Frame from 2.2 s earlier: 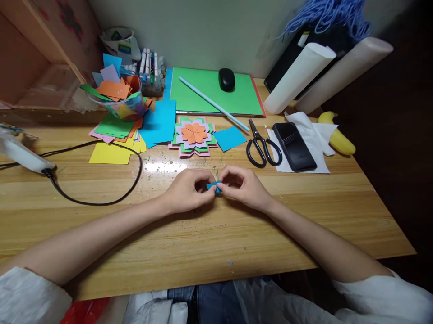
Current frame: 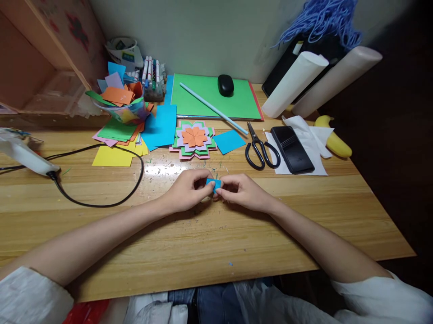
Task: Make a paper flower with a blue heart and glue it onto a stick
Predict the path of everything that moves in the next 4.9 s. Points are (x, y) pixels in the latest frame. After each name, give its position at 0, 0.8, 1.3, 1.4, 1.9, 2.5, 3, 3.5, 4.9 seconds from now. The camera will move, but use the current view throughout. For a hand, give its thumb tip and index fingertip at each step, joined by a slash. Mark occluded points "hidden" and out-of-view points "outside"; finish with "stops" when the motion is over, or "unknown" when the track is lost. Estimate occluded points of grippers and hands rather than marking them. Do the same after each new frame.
small folded blue paper: (214, 185) (215, 187) (214, 180) (216, 181) (202, 186) (14, 206) outside (17, 208) (26, 210)
white hot glue gun: (24, 153) (24, 153) (24, 153) (24, 153) (24, 153) (24, 153) (33, 147) (40, 183) (44, 191)
left hand: (215, 184)/(213, 191) (219, 186)/(214, 192) (214, 174)/(208, 188) (214, 178)/(210, 189) (200, 190)/(206, 178) outside/(11, 190) outside outside (13, 214)/outside
right hand: (215, 193)/(216, 198) (217, 185)/(216, 199) (219, 178)/(220, 187) (221, 175)/(221, 185) (203, 176)/(205, 185) (44, 177)/(59, 166) (30, 165)/(40, 166) (43, 203)/(58, 208) (50, 208)/(67, 210)

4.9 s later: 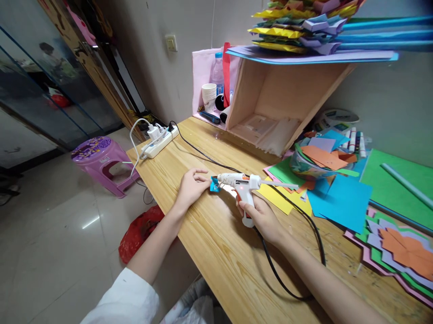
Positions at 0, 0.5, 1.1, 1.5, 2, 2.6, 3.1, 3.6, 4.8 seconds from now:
small folded blue paper: (214, 184) (214, 184) (213, 183) (242, 199) (390, 259) (395, 295) (393, 293) (391, 292) (391, 296)
white hot glue gun: (244, 188) (244, 188) (245, 186) (246, 158) (251, 157) stops
left hand: (212, 183)/(207, 173) (212, 183)/(208, 173) (210, 180)/(206, 171) (235, 190)/(229, 178) (388, 249)/(370, 225) (396, 283)/(381, 263) (405, 305)/(372, 266) (402, 300)/(368, 261) (400, 303)/(368, 263)
right hand: (239, 200)/(239, 207) (239, 200)/(240, 208) (241, 198)/(238, 203) (242, 165)/(242, 165) outside/(409, 262) (405, 293)/(395, 288) (417, 305)/(413, 300) (415, 310)/(403, 294) outside/(420, 290)

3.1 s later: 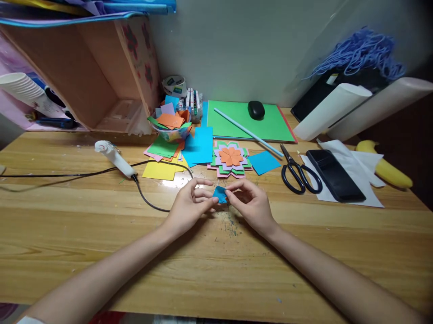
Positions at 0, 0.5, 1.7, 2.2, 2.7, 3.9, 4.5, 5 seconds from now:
small folded blue paper: (220, 195) (219, 196) (221, 197) (220, 205) (218, 198) (219, 199) (200, 185) (85, 187)
left hand: (222, 199)/(213, 186) (220, 198)/(211, 185) (221, 200)/(212, 185) (222, 203)/(214, 187) (223, 204)/(216, 187) (220, 201)/(220, 188) (196, 184)/(198, 186) (79, 186)/(84, 188)
right hand: (227, 193)/(226, 192) (228, 197)/(221, 193) (234, 192)/(226, 184) (223, 200)/(225, 201) (223, 198)/(226, 199) (224, 197)/(224, 203) (223, 193)/(228, 195) (115, 173)/(123, 163)

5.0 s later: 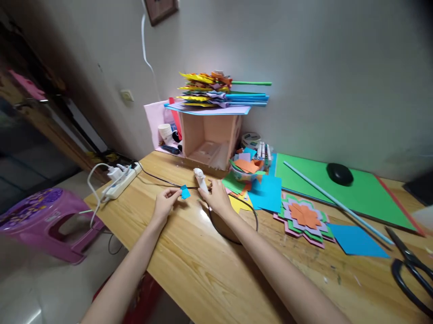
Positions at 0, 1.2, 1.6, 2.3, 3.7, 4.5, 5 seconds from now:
small folded blue paper: (185, 193) (191, 203) (191, 203) (190, 202) (248, 209) (297, 236) (299, 237)
white hot glue gun: (201, 181) (213, 203) (213, 203) (213, 202) (200, 184) stops
left hand: (184, 191)/(182, 193) (187, 201)/(188, 201) (188, 202)/(188, 201) (187, 202)/(188, 202) (247, 205)/(243, 206) (293, 230)/(290, 228) (294, 236)/(293, 236)
right hand: (202, 190)/(206, 184) (210, 211)/(208, 215) (210, 211)/(209, 214) (210, 211)/(211, 217) unknown

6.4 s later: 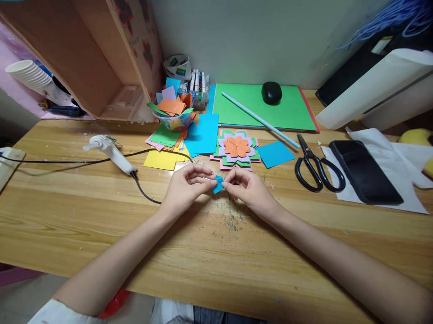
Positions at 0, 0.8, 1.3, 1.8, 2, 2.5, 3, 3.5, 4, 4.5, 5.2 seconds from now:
small folded blue paper: (219, 184) (219, 185) (216, 182) (218, 183) (217, 182) (219, 180) (221, 182) (214, 179) (267, 182) (274, 147) (264, 148)
black scissors: (315, 166) (315, 166) (315, 166) (315, 166) (315, 166) (315, 166) (315, 166) (315, 166) (315, 158) (313, 161) (336, 188)
left hand: (219, 184)/(211, 174) (218, 185)/(212, 174) (218, 185)/(213, 175) (221, 186)/(214, 174) (220, 184)/(212, 174) (211, 182)/(218, 183) (217, 177)/(214, 172) (215, 177)/(209, 168) (265, 187)/(273, 183) (283, 146)/(266, 147) (271, 146)/(256, 151)
right hand: (220, 183)/(226, 185) (222, 184)/(225, 185) (222, 179)/(225, 185) (219, 184)/(224, 184) (221, 181)/(222, 183) (224, 173)/(225, 182) (221, 177)/(227, 183) (230, 170)/(231, 171) (295, 165)/(312, 155) (310, 169)/(321, 164) (341, 179)/(271, 186)

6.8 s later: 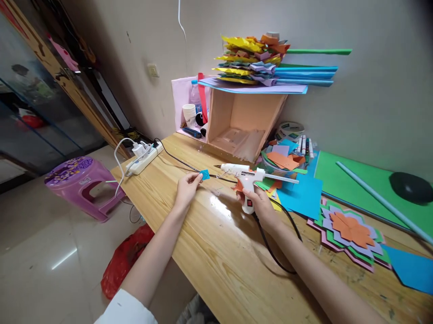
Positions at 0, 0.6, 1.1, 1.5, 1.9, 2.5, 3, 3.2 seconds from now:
right hand: (242, 187)/(237, 192) (240, 193)/(231, 198) (243, 195)/(233, 201) (242, 196)/(235, 202) (243, 196)/(238, 204) (244, 196)/(241, 206) stops

